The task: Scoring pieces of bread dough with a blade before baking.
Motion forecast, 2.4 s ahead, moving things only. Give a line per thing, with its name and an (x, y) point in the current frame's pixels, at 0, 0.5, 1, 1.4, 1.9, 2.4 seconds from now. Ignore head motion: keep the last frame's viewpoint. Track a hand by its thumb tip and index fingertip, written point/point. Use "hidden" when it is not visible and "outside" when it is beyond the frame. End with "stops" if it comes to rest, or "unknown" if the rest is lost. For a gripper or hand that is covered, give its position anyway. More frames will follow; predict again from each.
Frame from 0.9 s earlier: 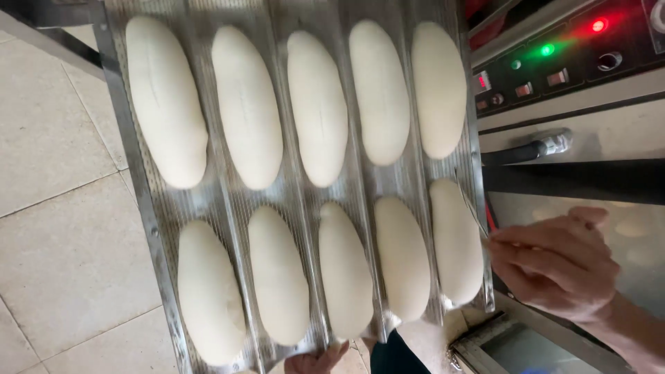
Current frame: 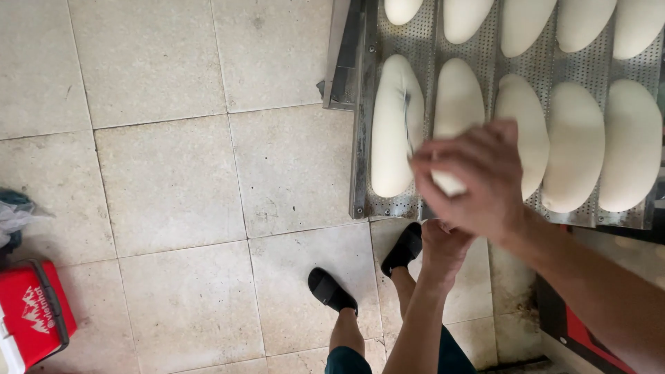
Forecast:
thin metal scoring blade: (407, 127) (483, 100) (542, 152) (535, 165) (605, 123) outside
perforated metal baking tray with dough loaves: (514, 68) (515, 69) (512, 74) (514, 77) (504, 74) (486, 75)
left hand: (480, 234)/(458, 222) (488, 222)/(484, 221) (485, 226)/(482, 223) (484, 225)/(474, 237) (477, 226)/(474, 225) (456, 230)/(444, 235)
right hand: (417, 169)/(418, 175) (496, 124)/(501, 129) (559, 185)/(565, 198) (550, 208)/(560, 231) (619, 144)/(624, 157) outside

